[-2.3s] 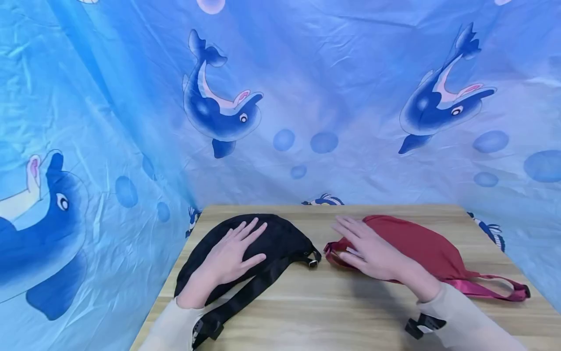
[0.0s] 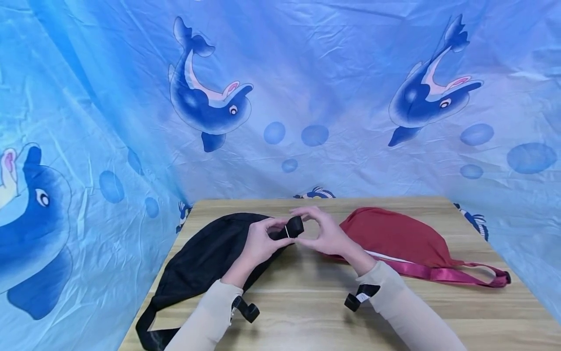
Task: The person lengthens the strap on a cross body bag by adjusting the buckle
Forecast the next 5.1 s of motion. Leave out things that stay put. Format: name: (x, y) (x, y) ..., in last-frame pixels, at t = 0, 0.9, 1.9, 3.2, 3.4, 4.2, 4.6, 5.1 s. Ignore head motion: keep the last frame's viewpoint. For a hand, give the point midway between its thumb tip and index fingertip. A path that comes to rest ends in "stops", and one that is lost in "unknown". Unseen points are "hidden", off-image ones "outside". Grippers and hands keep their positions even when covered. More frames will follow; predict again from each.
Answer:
left hand: (288, 231) (286, 232) (287, 233) (285, 232) (283, 231) (272, 218) stops
right hand: (290, 225) (290, 223) (294, 221) (291, 228) (293, 218) (278, 226) (276, 231) (273, 234)

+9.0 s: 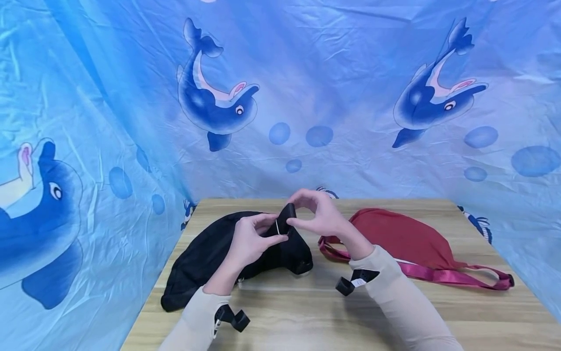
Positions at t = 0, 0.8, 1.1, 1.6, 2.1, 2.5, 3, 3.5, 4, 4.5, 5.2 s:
left hand: (279, 227) (281, 225) (280, 225) (270, 219) (274, 218) (273, 218) (276, 219) (275, 220) (274, 218) (272, 220) (277, 230)
right hand: (281, 216) (277, 211) (282, 206) (288, 205) (276, 230) (275, 236) (273, 237) (271, 236) (272, 237) (281, 219) (277, 229)

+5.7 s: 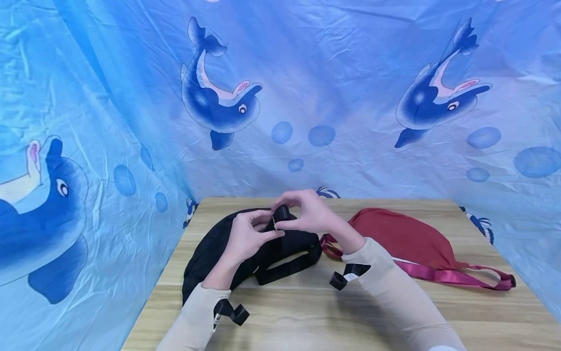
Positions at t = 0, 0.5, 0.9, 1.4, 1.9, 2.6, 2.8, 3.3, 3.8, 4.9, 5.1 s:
black cross body bag: (233, 245) (233, 245) (232, 245) (233, 245) (235, 245) (236, 245) (240, 247) (241, 247) (244, 243) (249, 237) (248, 236)
left hand: (275, 223) (276, 221) (275, 222) (276, 223) (267, 214) (262, 212) (253, 207) (246, 204) (218, 203) (169, 330) (176, 316)
right hand: (269, 216) (268, 213) (270, 208) (271, 205) (266, 227) (265, 234) (268, 238) (269, 238) (282, 231) (338, 187) (334, 194)

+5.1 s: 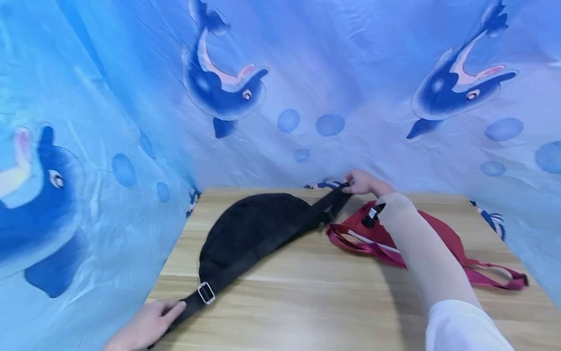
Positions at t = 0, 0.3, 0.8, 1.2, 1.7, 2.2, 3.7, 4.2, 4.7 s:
red cross body bag: (401, 233) (401, 233) (401, 233) (405, 234) (408, 237) (393, 237) (388, 260) (388, 265) (389, 267)
left hand: (179, 312) (181, 301) (229, 275) (290, 267) (366, 266) (403, 270) (384, 256) (383, 260) (387, 252)
right hand: (342, 188) (340, 189) (450, 276) (456, 284) (425, 273) (420, 274) (388, 253) (387, 259) (387, 253)

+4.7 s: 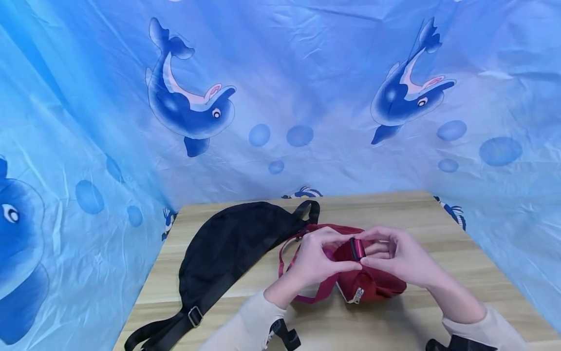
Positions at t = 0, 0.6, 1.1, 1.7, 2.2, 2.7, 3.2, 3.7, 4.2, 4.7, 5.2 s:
left hand: (354, 253) (351, 248) (350, 248) (351, 247) (349, 246) (348, 245) (345, 243) (341, 235) (336, 232) stops
right hand: (355, 254) (351, 243) (348, 242) (353, 231) (350, 227) (351, 226) (362, 218) (349, 254) (353, 251) (343, 251) (341, 251)

